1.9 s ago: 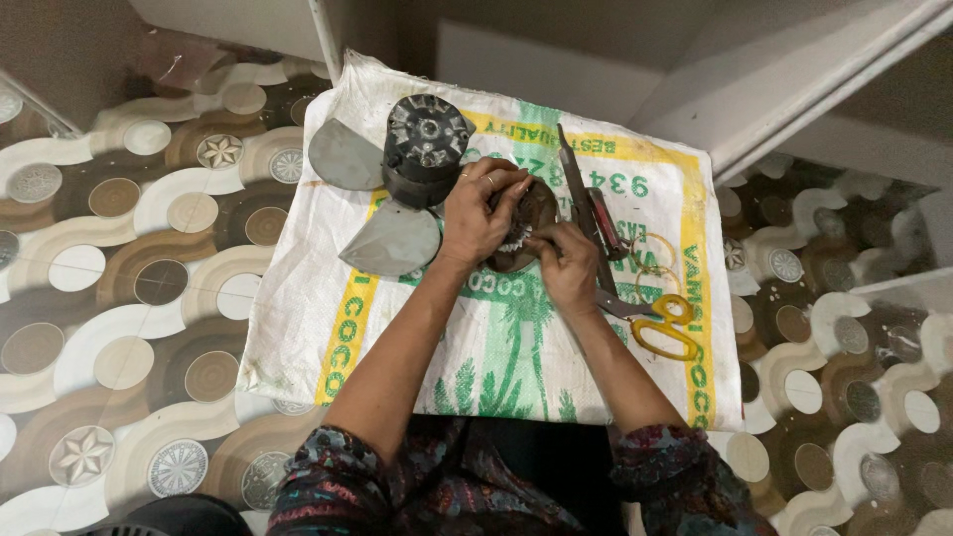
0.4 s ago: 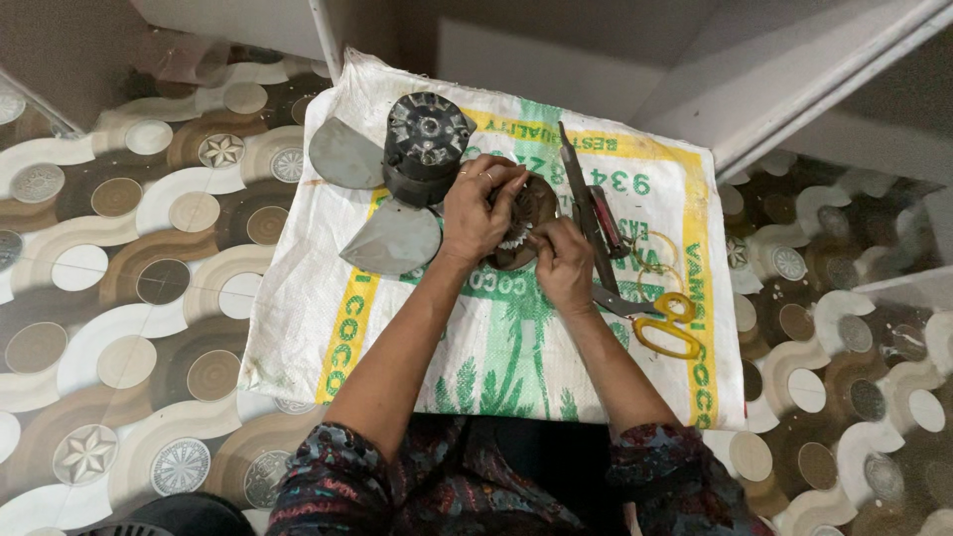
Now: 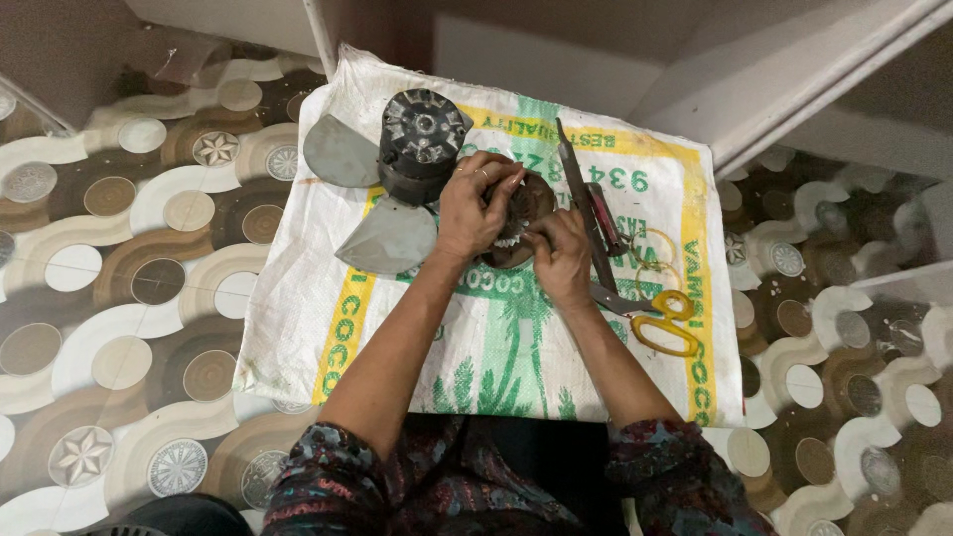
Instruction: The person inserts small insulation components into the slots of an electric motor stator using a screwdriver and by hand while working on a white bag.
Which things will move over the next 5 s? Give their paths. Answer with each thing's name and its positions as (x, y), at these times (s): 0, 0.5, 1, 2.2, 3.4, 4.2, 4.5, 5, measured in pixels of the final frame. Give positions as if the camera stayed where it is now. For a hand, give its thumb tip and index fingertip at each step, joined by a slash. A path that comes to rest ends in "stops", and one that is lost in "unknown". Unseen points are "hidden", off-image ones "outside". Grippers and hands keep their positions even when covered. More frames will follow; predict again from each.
left hand: (516, 177)/(518, 168) (518, 177)/(521, 166) (516, 177)/(519, 168) (525, 199)/(526, 184) (522, 187)/(523, 176) (521, 183)/(521, 174) (511, 175)/(512, 167) (516, 185)/(512, 164)
right hand: (532, 235)/(535, 232) (530, 232)/(541, 218) (523, 224)/(547, 202) (522, 250)/(524, 178) (525, 250)/(517, 178) (522, 245)/(517, 177) (532, 243)/(523, 174) (575, 212)/(572, 197)

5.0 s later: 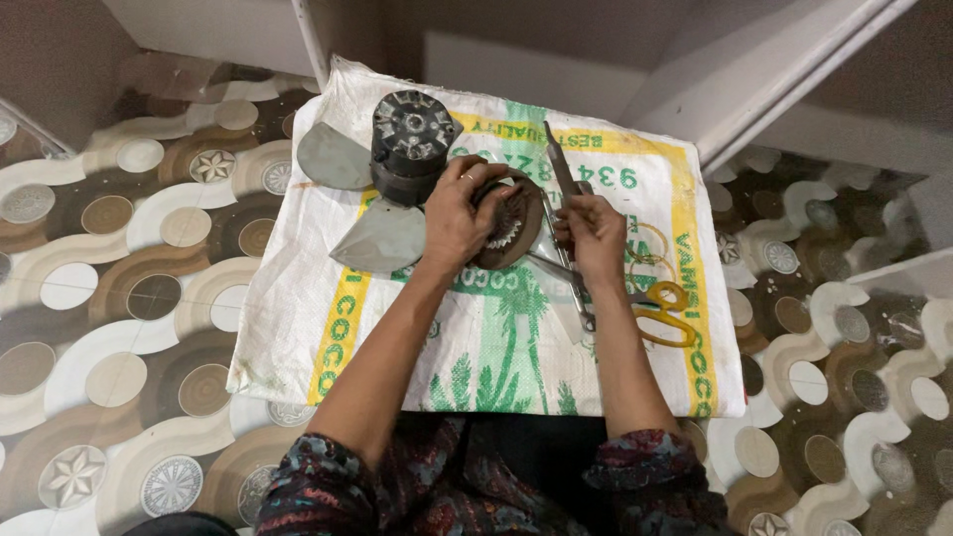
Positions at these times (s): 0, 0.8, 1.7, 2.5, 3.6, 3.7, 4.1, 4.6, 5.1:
left hand: (506, 187)/(501, 167) (491, 174)/(483, 167) (498, 175)/(488, 172) (503, 179)/(494, 174) (505, 178)/(494, 173) (505, 178)/(494, 173) (513, 184)/(506, 175) (528, 195)/(518, 183) (531, 198)/(525, 183)
right hand: (569, 214)/(565, 199) (527, 261)/(537, 247) (558, 274)/(547, 254) (545, 259)/(534, 248) (542, 258)/(534, 250) (543, 259)/(532, 241) (544, 261)/(524, 242) (535, 263)/(519, 238) (537, 270)/(523, 245)

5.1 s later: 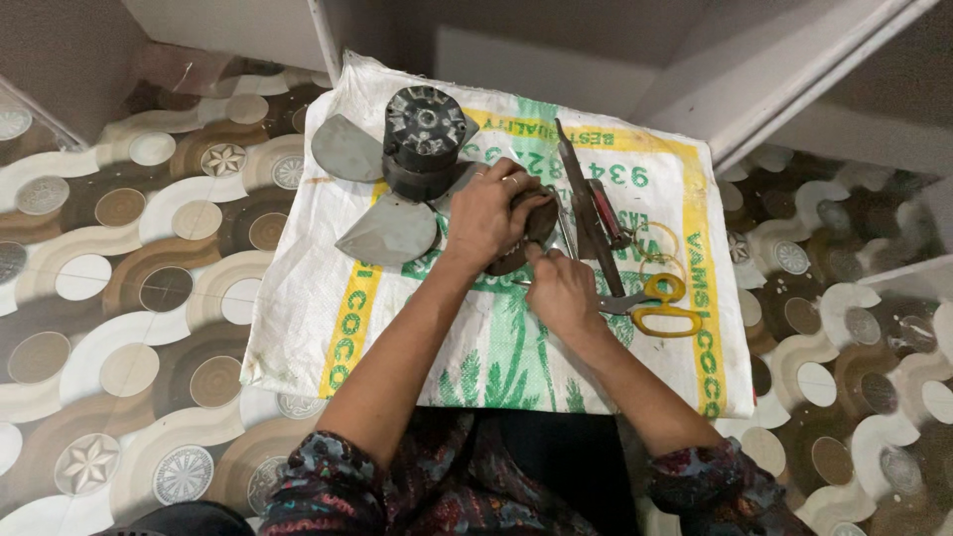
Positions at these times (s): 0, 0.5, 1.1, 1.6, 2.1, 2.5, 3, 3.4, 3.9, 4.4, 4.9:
round brown metal motor stator: (517, 225) (520, 240) (525, 257) (524, 222) (516, 228) (520, 228) (517, 234) stops
left hand: (540, 199)/(535, 184) (557, 241)/(540, 178) (545, 226)/(485, 193) (517, 223)/(522, 163) (532, 215)/(513, 187) (537, 206)/(519, 179) (534, 226)/(521, 192) (529, 228)/(511, 196) (530, 236)/(512, 201) (524, 231)/(509, 200) (531, 238)/(514, 200)
right hand: (544, 271)/(531, 247) (594, 231)/(586, 221) (519, 292)/(526, 267) (547, 267)/(544, 256) (510, 269)/(522, 253) (520, 263)/(521, 250) (523, 268)/(525, 260) (517, 268)/(524, 264) (525, 269)/(522, 262) stops

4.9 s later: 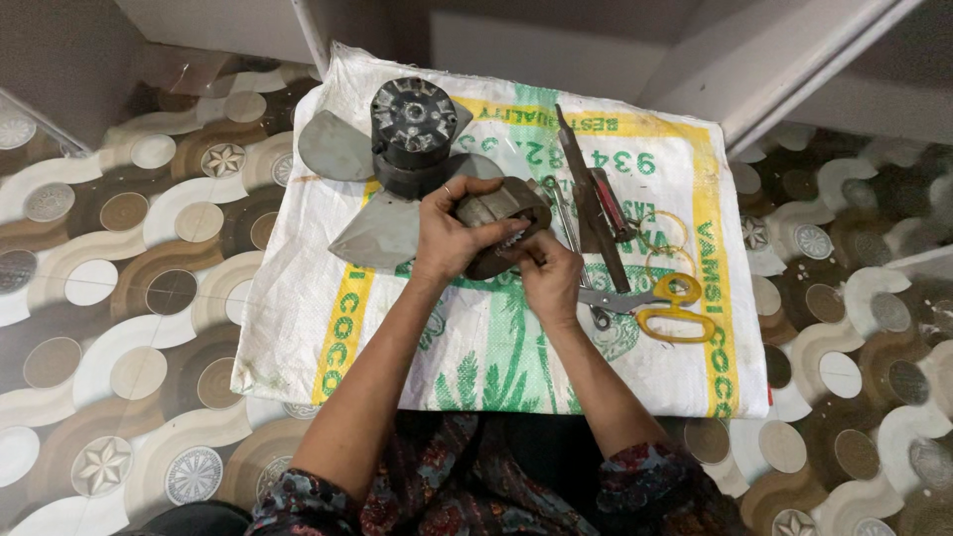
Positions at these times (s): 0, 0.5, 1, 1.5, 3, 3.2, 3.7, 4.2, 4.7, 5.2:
round brown metal motor stator: (503, 226) (501, 225) (502, 218) (510, 210) (516, 228) (515, 224) (515, 211) (504, 216) (500, 214) (497, 210)
left hand: (519, 226)/(502, 185) (507, 234)/(497, 208) (539, 248)/(458, 207) (534, 251)/(444, 214) (517, 226)/(510, 175) (524, 216)/(506, 167) (528, 220)/(500, 176) (493, 232)/(476, 199) (481, 224)/(471, 206) (480, 213)/(472, 202)
right hand: (521, 251)/(519, 247) (518, 251)/(519, 245) (517, 245)/(520, 250) (572, 238)/(552, 244) (520, 227)/(531, 171) (506, 257)/(526, 168) (526, 244)/(513, 173) (519, 253)/(511, 178) (502, 253)/(528, 161) (501, 253)/(518, 173)

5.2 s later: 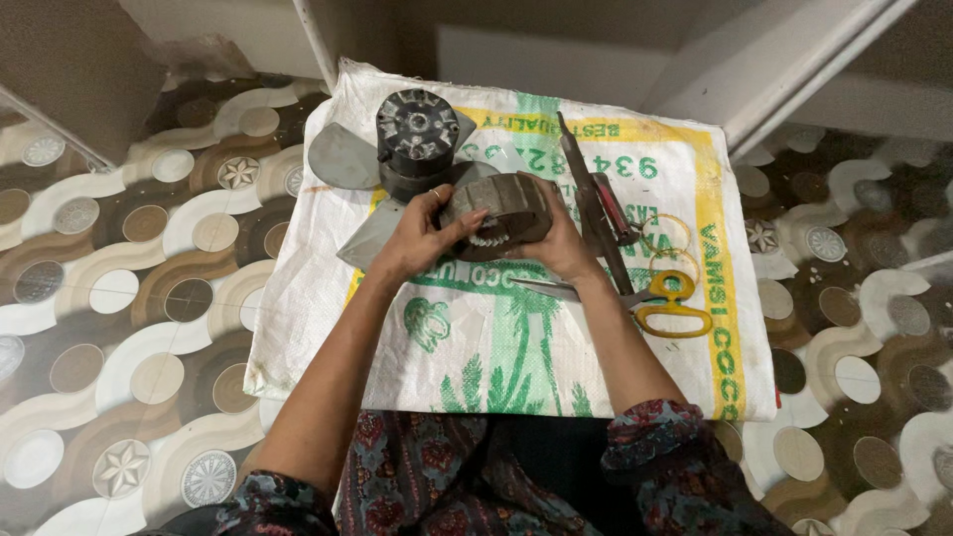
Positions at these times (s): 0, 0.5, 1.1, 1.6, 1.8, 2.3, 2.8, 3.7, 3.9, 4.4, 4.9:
round brown metal motor stator: (499, 214) (501, 216) (506, 217) (512, 232) (505, 221) (506, 215) (496, 209) (493, 207) (488, 210) (473, 194) (473, 194)
left hand: (481, 216)/(473, 207) (483, 213)/(467, 191) (494, 217)/(479, 198) (547, 223)/(523, 180) (543, 210)/(521, 172) (540, 189)/(519, 161) (488, 172)/(489, 160) (481, 175)/(485, 128) (491, 193)/(505, 154) (501, 206)/(501, 192) (495, 209)/(495, 203)
right hand: (503, 257)/(520, 179) (502, 251)/(521, 181) (503, 255)/(528, 182) (504, 261)/(511, 189) (535, 234)/(570, 196) (453, 324)/(465, 298) (472, 306)/(482, 301) (521, 219)/(522, 206) (520, 218)/(519, 206) (509, 227)/(515, 201) (511, 221)/(509, 200)

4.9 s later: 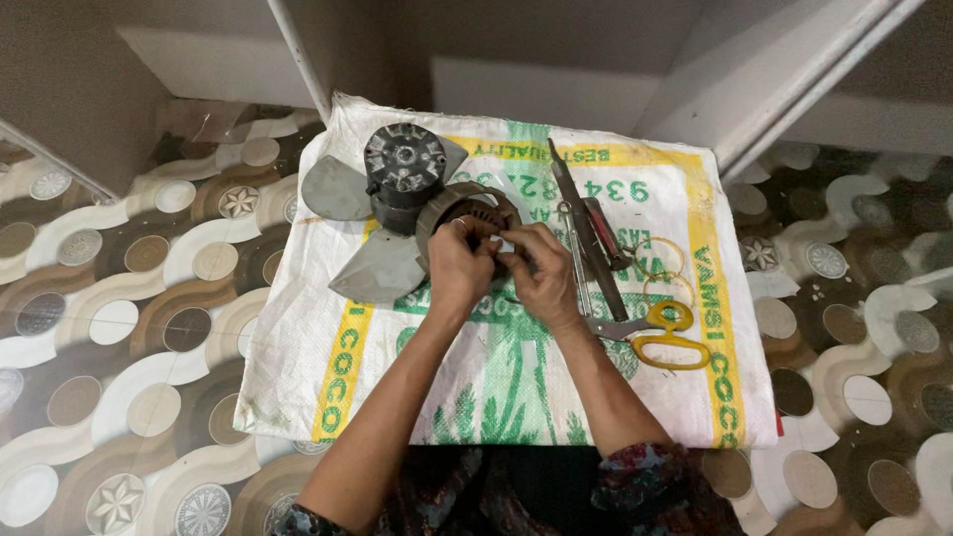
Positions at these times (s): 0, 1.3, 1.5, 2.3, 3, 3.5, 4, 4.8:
round brown metal motor stator: (469, 226) (469, 226) (469, 226) (469, 226) (481, 240) (488, 242) stops
left hand: (490, 240)/(490, 234) (491, 246)/(492, 239) (491, 246)/(492, 240) (505, 249)/(508, 249) (477, 222)/(487, 189) (513, 200)/(523, 188) (514, 202)/(517, 197) (516, 196)/(515, 194)
right hand: (507, 252)/(504, 232) (501, 262)/(505, 238) (500, 264)/(503, 241) (508, 258)/(509, 254) (519, 251)/(516, 245) (518, 254)/(515, 247) (518, 260)/(513, 251) (521, 265)/(517, 251)

